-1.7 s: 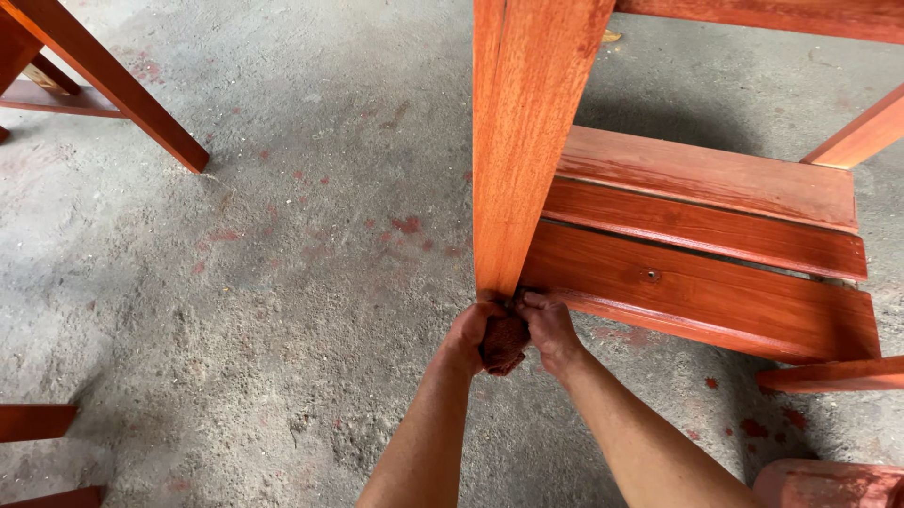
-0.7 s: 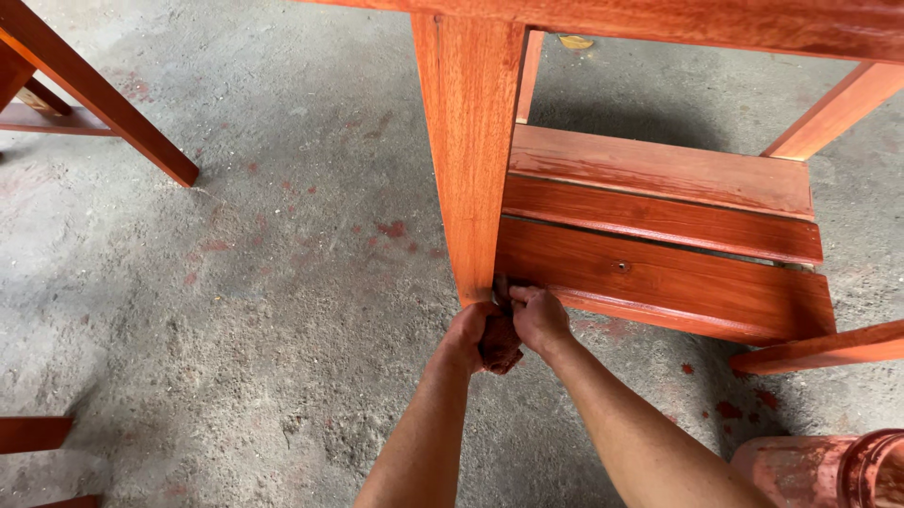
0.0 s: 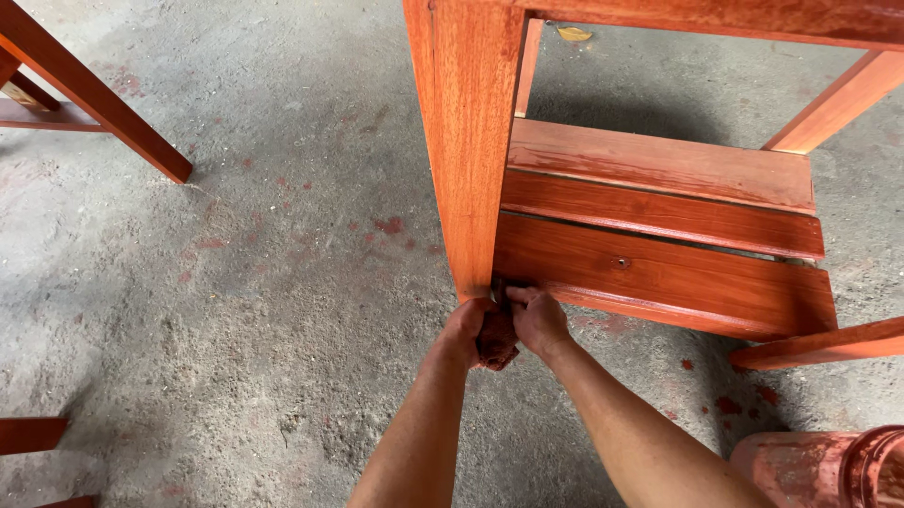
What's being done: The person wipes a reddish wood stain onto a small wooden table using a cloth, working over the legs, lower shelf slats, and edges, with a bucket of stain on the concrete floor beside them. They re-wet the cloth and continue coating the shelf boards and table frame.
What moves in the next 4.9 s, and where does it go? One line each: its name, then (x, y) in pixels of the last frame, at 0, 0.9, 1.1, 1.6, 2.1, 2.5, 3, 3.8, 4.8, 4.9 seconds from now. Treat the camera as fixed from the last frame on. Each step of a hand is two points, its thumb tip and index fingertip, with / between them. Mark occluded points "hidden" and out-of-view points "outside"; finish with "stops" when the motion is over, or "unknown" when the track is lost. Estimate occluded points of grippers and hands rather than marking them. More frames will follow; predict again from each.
left hand: (496, 306)/(504, 315) (483, 314)/(487, 320) (481, 313)/(484, 317) (480, 309)/(484, 314) (484, 302)/(489, 303) (481, 300)/(488, 301) (484, 304)/(490, 300) (479, 308)/(486, 309) (483, 300)/(490, 299) (493, 304)/(501, 304)
right hand: (512, 301)/(507, 291) (503, 309)/(499, 300) (501, 300)/(499, 292) (504, 307)/(505, 299) (508, 294)/(511, 291) (507, 300)/(512, 289) (509, 289)/(510, 285) (501, 298)/(498, 293) (533, 288)/(528, 278) (546, 295)/(540, 286)

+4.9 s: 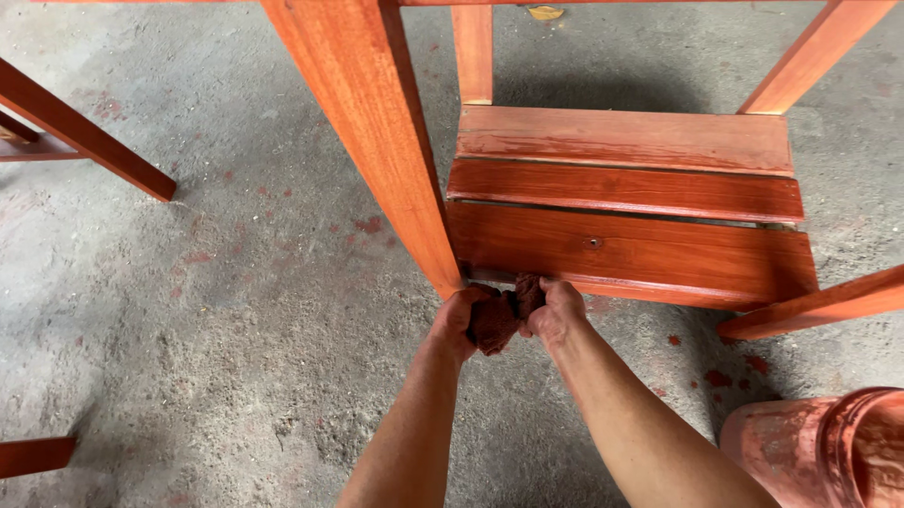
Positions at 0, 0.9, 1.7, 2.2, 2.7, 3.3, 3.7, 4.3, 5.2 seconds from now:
dark red stain-soaked cloth: (499, 319) (593, 327) (547, 319) (532, 322) (518, 325) (496, 325) (577, 326) (626, 351) (633, 351)
left hand: (486, 293)/(494, 293) (586, 301)/(593, 305) (540, 291)/(549, 287) (520, 298)/(531, 297) (512, 298)/(519, 296) (490, 290)/(496, 305) (574, 293)/(586, 300) (631, 324)/(639, 318) (636, 332)/(645, 327)
right hand: (540, 279)/(533, 272) (674, 302)/(670, 306) (610, 294)/(618, 301) (573, 297)/(587, 295) (554, 291)/(568, 288) (539, 292)/(533, 281) (648, 305)/(649, 294) (697, 322)/(692, 317) (701, 324)/(704, 306)

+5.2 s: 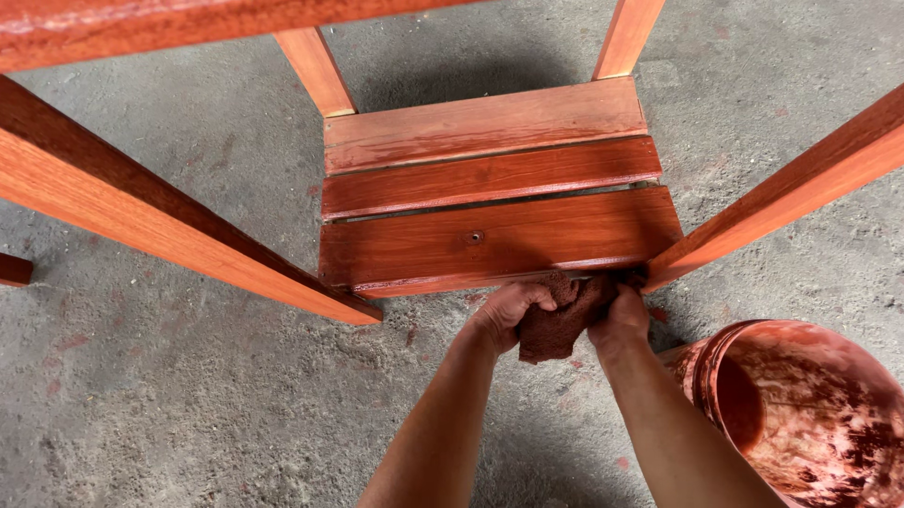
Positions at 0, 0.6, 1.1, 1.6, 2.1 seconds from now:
dark red stain-soaked cloth: (559, 319) (563, 311) (560, 318) (542, 314) (423, 325)
left hand: (552, 302)/(562, 294) (552, 300)/(561, 290) (541, 307)/(549, 301) (525, 299)/(540, 281) (393, 321)/(419, 298)
right hand: (616, 277)/(617, 259) (622, 271)/(624, 263) (626, 282)/(624, 275) (590, 256)/(589, 244) (461, 264)/(462, 245)

